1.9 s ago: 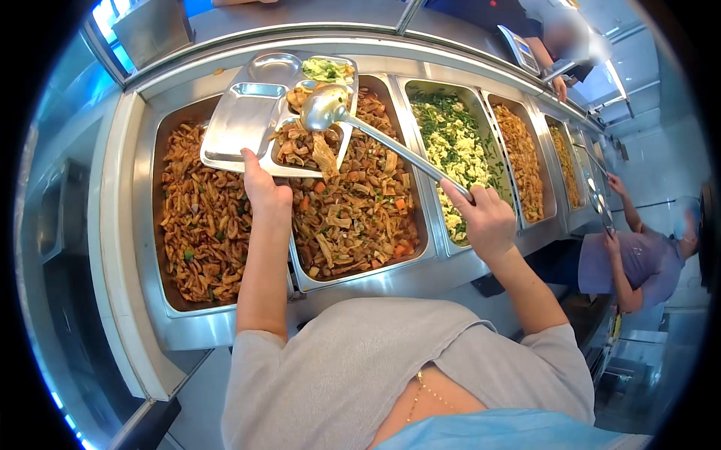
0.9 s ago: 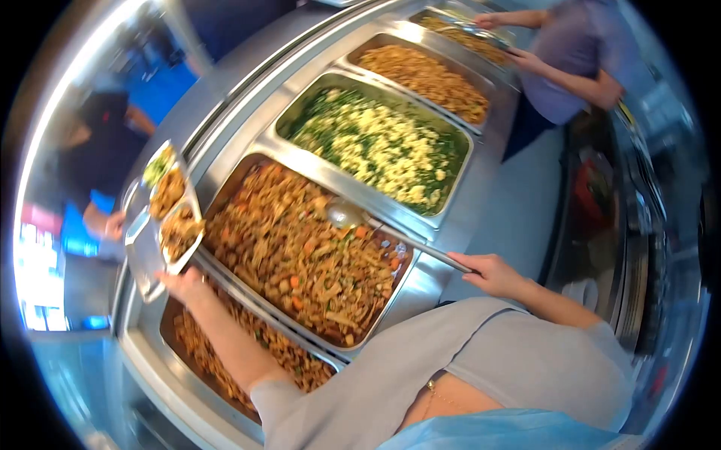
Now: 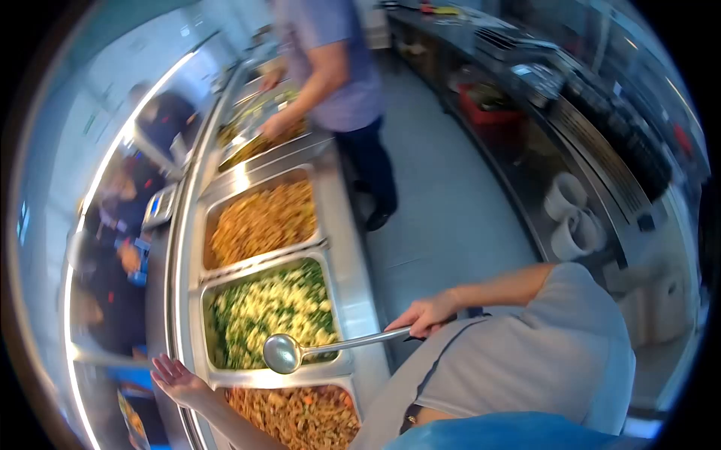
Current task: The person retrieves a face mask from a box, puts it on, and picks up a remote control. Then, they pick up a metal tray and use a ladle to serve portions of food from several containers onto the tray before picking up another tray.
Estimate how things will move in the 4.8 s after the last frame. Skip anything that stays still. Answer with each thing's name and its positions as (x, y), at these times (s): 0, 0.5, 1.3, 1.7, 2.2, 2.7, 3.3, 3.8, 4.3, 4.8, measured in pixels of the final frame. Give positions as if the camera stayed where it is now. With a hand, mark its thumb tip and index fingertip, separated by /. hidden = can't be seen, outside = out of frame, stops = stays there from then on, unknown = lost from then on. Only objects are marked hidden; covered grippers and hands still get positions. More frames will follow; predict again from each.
long-handled steel ladle: (351, 342) (517, 128) (501, 86) (487, 74) (450, 57) (327, 48) (260, 96) (263, 99) (251, 92) (245, 136)
steel compartment meal tray: (539, 81) (539, 81) (543, 87) (543, 79) (431, 20) (320, 92) (336, 129) (324, 124) (338, 141) (321, 133)
left hand: (156, 378)/(152, 368) (426, 93)/(421, 91) (515, 70)/(512, 70) (518, 60)/(518, 63) (415, 26)/(410, 25) (325, 93)/(321, 97) (347, 95)/(343, 104) (342, 82)/(340, 88) (361, 97)/(359, 99) (340, 91)/(340, 99)
right hand: (416, 336)/(387, 329) (543, 152)/(531, 146) (515, 97)/(510, 96) (507, 86)/(501, 87) (456, 59)/(452, 59) (343, 47)/(335, 47) (272, 85)/(266, 90) (272, 94)/(267, 101) (269, 82)/(259, 84) (253, 130)/(251, 135)

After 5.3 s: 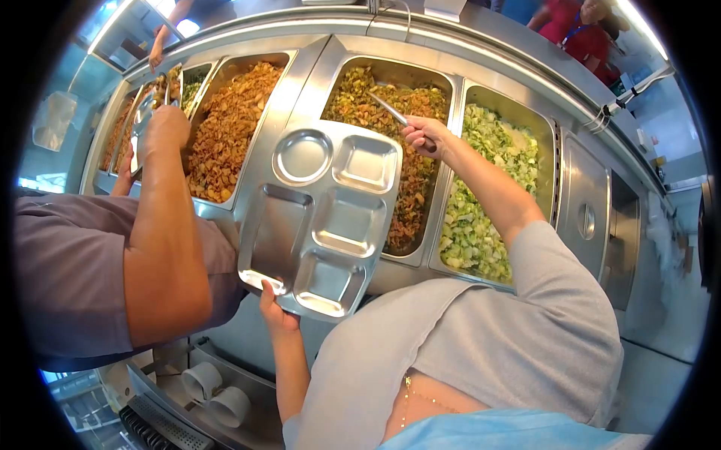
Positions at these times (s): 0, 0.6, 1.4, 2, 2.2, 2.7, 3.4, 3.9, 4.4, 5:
long-handled steel ladle: (392, 112) (434, 115) (417, 130) (241, 99) (243, 73) (173, 93) (169, 100) (152, 110) (161, 103) (131, 131)
steel compartment meal tray: (321, 218) (310, 163) (313, 168) (177, 219) (155, 216) (151, 211) (141, 180) (137, 176) (135, 168) (136, 142)
left hand: (264, 282)/(275, 270) (266, 210)/(278, 201) (262, 219)/(281, 210) (165, 278)/(172, 269) (144, 269)/(151, 261) (138, 258)/(146, 251) (121, 217)/(128, 214) (118, 213)/(124, 208) (120, 202)/(127, 198) (123, 166)/(131, 161)
right hand: (409, 120)/(400, 117) (465, 151)/(452, 134) (479, 202)/(465, 170) (261, 138)/(266, 114) (259, 100)/(260, 79) (187, 100)/(187, 90) (173, 111)/(178, 108) (154, 112)/(154, 111) (162, 107)/(168, 104) (125, 145)/(135, 136)

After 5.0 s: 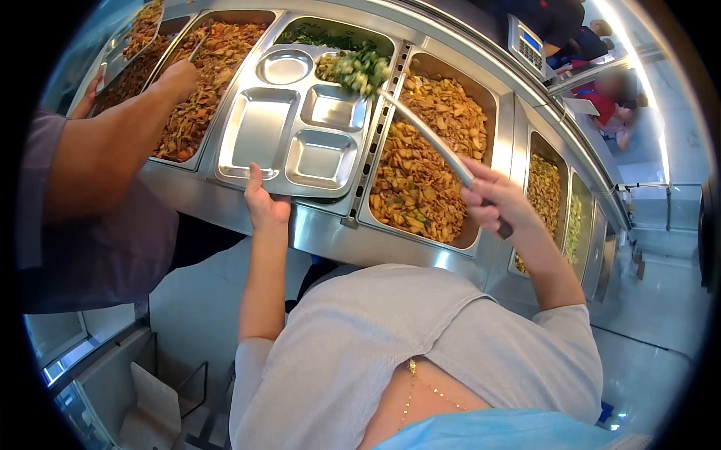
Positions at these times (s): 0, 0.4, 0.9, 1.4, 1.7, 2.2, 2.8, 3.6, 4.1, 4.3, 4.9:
long-handled steel ladle: (426, 134) (420, 152) (406, 87) (311, 68) (333, 52) (301, 59) (377, 60) (350, 55) (245, 18) (217, 35) (218, 39)
steel compartment meal tray: (297, 119) (318, 123) (291, 174) (265, 212) (259, 174) (250, 178) (261, 131) (266, 132) (235, 156) (218, 158) (152, 151)
left hand: (252, 162)/(264, 152) (268, 172)/(281, 161) (245, 237)/(254, 224) (237, 289)/(242, 274) (220, 243)/(229, 233) (207, 244)/(219, 236) (217, 189)/(229, 181) (219, 190)/(230, 182) (195, 216)/(206, 207) (192, 224)/(199, 211) (133, 225)/(141, 212)
right hand: (475, 184)/(457, 158) (469, 225)/(462, 194) (448, 158)/(439, 128) (309, 81)/(309, 78) (348, 68)/(341, 61) (303, 74)/(302, 71) (419, 103)/(403, 85) (401, 105)/(393, 83) (266, 29)/(266, 29) (227, 45)/(224, 46) (225, 42)/(223, 40)

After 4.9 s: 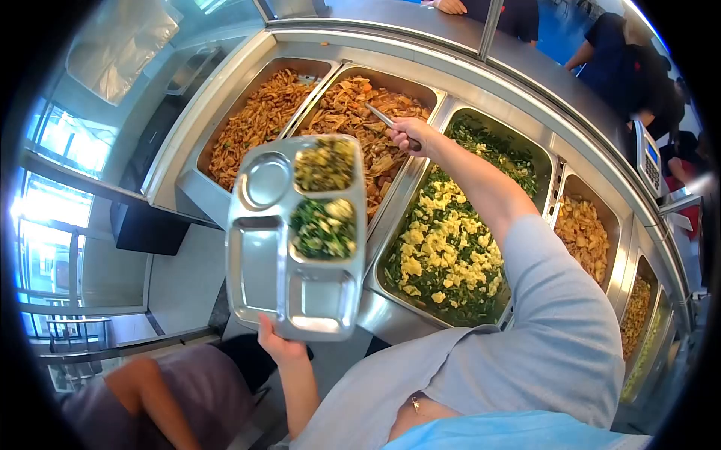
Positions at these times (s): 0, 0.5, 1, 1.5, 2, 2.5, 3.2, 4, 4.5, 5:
long-handled steel ladle: (383, 118) (392, 121) (350, 115) (298, 104) (310, 129) (328, 121) (281, 195) (275, 282) outside outside
steel compartment meal tray: (295, 234) (237, 143) (266, 94) (293, 74) (288, 79) (311, 49) (355, 16) hidden hidden hidden
left hand: (259, 313)/(270, 297) (200, 199)/(211, 188) (235, 121)/(247, 118) (268, 90)/(281, 88) (260, 95)/(274, 92) (275, 68)/(290, 65) (320, 24)/(335, 27) outside outside outside
right hand: (392, 125)/(389, 121) (408, 135)/(399, 126) (361, 142)/(365, 129) (291, 140)/(309, 123) (319, 204)/(314, 164) (293, 214)/(313, 182) (241, 263)/(253, 238) (233, 320)/(267, 310) outside outside

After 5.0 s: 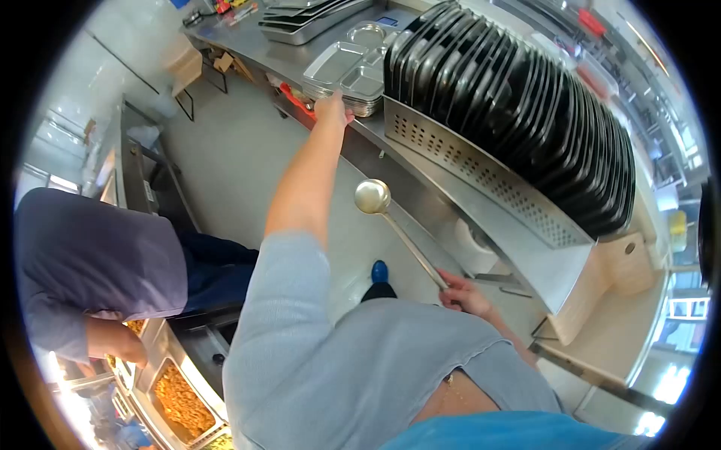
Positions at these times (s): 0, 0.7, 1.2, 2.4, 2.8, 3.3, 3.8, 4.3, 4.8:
long-handled steel ladle: (408, 242) (392, 182) (358, 158) (203, 134) (130, 180) (99, 248) (104, 262) (99, 269) (96, 243)
steel compartment meal tray with dimples: (351, 62) (356, 57) (361, 58) (143, 88) (107, 252) (116, 323) (109, 321) (113, 315) (105, 303)
left hand: (342, 91)/(338, 98) (351, 83)/(349, 90) (316, 86)/(309, 86) (134, 144)/(138, 132) (129, 275)/(129, 276) (136, 306)/(135, 308) (120, 308)/(120, 309) (117, 300)/(121, 302) (114, 304)/(116, 308)
right hand: (445, 295)/(435, 271) (435, 210)/(421, 195) (394, 178)/(380, 166) (215, 136)/(211, 135) (141, 166)/(140, 169) (105, 228)/(101, 239) (109, 251)/(107, 255) (100, 258)/(102, 264) (96, 230)/(98, 236)

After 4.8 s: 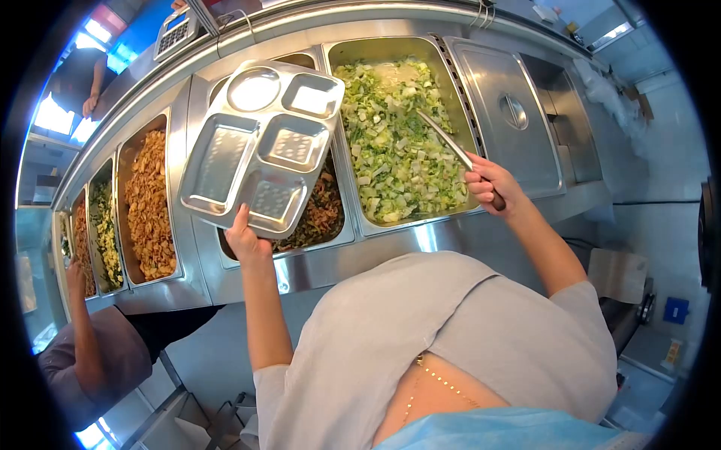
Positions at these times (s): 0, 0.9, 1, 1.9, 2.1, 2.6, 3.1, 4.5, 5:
long-handled steel ladle: (447, 141) (450, 133) (448, 125) (152, 188) (138, 190) (243, 159) (229, 135) (205, 195) (170, 188)
steel compartment meal tray with dimples: (264, 146) (337, 144) (329, 153) (166, 290) (157, 291) (159, 275) (144, 258) (172, 171) (138, 210)
left hand: (244, 207)/(242, 197) (308, 199)/(304, 185) (301, 212)/(296, 198) (186, 341)/(185, 335) (178, 343)/(178, 335) (177, 324)/(177, 319) (154, 319)/(155, 316) (170, 211)/(169, 203) (145, 254)/(146, 246)
right hand: (474, 168)/(461, 152) (501, 199)/(494, 170) (502, 189)/(493, 161) (177, 207)/(170, 186) (156, 209)/(153, 186) (277, 198)/(273, 175) (251, 164)/(252, 144) (235, 243)/(231, 209) (220, 229)/(191, 217)

